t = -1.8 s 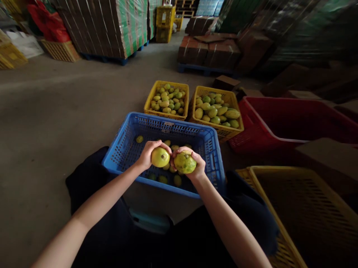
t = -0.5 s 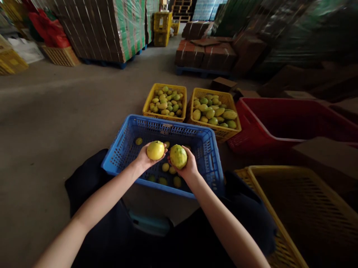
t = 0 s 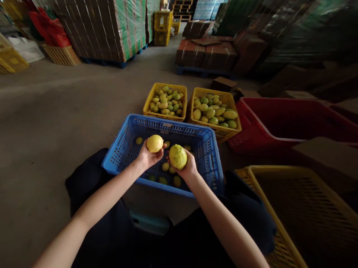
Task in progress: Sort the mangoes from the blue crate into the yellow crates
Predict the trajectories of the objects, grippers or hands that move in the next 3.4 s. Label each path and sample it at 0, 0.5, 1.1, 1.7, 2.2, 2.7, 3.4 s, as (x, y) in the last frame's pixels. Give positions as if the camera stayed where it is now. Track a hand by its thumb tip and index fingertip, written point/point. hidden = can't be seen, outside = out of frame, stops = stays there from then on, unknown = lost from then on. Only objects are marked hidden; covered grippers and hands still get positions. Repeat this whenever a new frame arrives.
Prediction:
smooth yellow mango: (154, 143) (158, 143) (154, 143) (151, 144) (153, 148) (153, 157) (154, 151)
mottled yellow-green mango: (178, 156) (177, 151) (171, 149) (183, 148) (180, 154) (178, 166) (179, 157)
left hand: (149, 140)/(162, 141) (151, 138)/(161, 140) (148, 129)/(158, 134) (147, 138)/(159, 135) (151, 138)/(156, 135) (155, 143)/(158, 150) (155, 141)/(158, 140)
right hand: (180, 148)/(175, 148) (180, 144)/(175, 146) (164, 158)/(173, 142) (189, 141)/(182, 140) (187, 144)/(180, 142) (182, 153)/(176, 156) (184, 147)/(176, 146)

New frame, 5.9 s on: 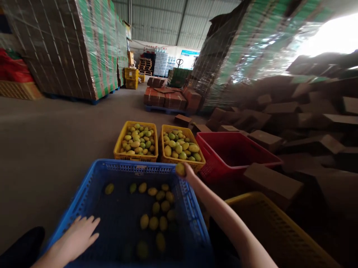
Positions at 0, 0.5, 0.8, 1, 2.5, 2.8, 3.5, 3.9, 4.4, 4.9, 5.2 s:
large ridged yellow mango: (171, 215) (171, 215) (171, 215) (171, 215) (173, 204) (193, 210) (190, 214) (165, 210) (150, 213) (155, 223) (155, 224)
light green mango: (133, 188) (133, 188) (133, 188) (133, 188) (133, 188) (133, 188) (138, 194) (141, 194) (132, 223) (135, 228) (134, 225)
left hand: (95, 233)/(101, 222) (96, 236)/(102, 224) (98, 242)/(100, 232) (100, 241)/(101, 232) (118, 249)/(116, 243) unknown
right hand: (183, 162)/(181, 164) (174, 172)/(172, 173) (168, 205)/(168, 205) (160, 211)/(160, 211) (178, 191)/(170, 195) (194, 193)/(188, 196) (191, 197)/(186, 200) (158, 220)/(162, 202) (144, 230)/(148, 202) (159, 219)/(150, 215) (159, 208)/(146, 230)

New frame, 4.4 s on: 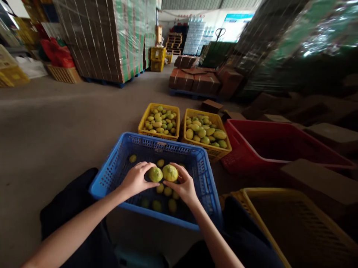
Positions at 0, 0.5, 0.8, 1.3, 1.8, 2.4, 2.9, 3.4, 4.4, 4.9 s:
large ridged yellow mango: (170, 173) (174, 179) (173, 180) (175, 173) (171, 179) (170, 183) (171, 184) (174, 181) (168, 185) (164, 182)
light green mango: (156, 174) (158, 176) (157, 176) (156, 174) (153, 179) (142, 176) (141, 177) (141, 177) (135, 175) (137, 173)
left hand: (159, 183)/(157, 168) (156, 169)/(159, 173) (155, 165)/(161, 178) (160, 184)/(155, 167) (149, 180)/(152, 168) (142, 169)/(149, 171) (140, 167)/(149, 168) (138, 167)/(147, 169) (132, 167)/(142, 168) (133, 166)/(143, 174)
right hand: (164, 182)/(169, 164) (178, 174)/(170, 173) (179, 168)/(166, 182) (168, 182)/(181, 169) (171, 189)/(173, 169) (175, 173)/(166, 178) (177, 169)/(166, 176) (177, 172)/(169, 175) (170, 175)/(164, 176) (167, 173)/(161, 178)

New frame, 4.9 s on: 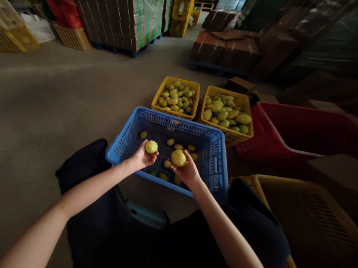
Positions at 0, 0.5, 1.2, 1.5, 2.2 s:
large ridged yellow mango: (178, 158) (180, 153) (186, 161) (186, 162) (184, 163)
light green mango: (151, 147) (163, 149) (152, 150) stops
left hand: (147, 140)/(157, 148) (162, 156)/(161, 141) (152, 142)/(163, 139) (151, 143)/(160, 142) (149, 141)/(156, 138)
right hand: (182, 151)/(175, 154) (175, 161)/(181, 146) (192, 151)/(184, 152) (188, 151)/(181, 153) (187, 153)/(179, 153)

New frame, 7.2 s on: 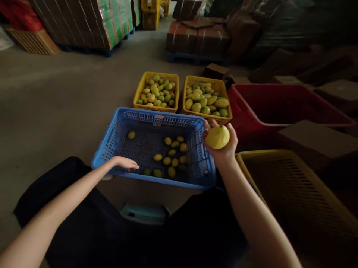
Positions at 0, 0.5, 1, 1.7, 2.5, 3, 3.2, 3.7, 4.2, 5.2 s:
large oval yellow mango: (217, 137) (218, 141) (211, 139) (167, 135) (164, 146) (162, 155) (164, 152) (168, 134) (167, 132) (164, 142)
small yellow mango: (167, 160) (167, 160) (168, 152) (146, 131) (151, 146) (152, 146) (153, 147) (153, 136) (151, 130) (153, 140)
right hand: (223, 123)/(213, 120) (227, 132)/(217, 130) (220, 131)/(211, 131) (159, 146)/(165, 129) (158, 150)/(161, 138) (161, 144)/(156, 152) (161, 142)/(162, 147) (162, 143)/(171, 126) (168, 137)/(171, 128) (165, 135)/(162, 135)

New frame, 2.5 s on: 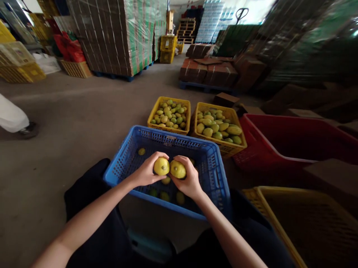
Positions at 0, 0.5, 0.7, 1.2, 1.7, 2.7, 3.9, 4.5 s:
large oval yellow mango: (178, 169) (173, 178) (175, 175) (182, 158) (181, 156) (177, 165) (169, 164) (176, 162)
small yellow mango: (162, 166) (162, 167) (162, 167) (164, 157) (163, 150) (162, 160) (150, 157) (158, 145)
right hand: (171, 173)/(175, 161) (173, 166)/(168, 173) (173, 164)/(173, 169) (176, 166)/(186, 151) (182, 161)/(184, 153) (179, 158)/(175, 157) (167, 153)/(167, 154) (176, 151)/(173, 153)

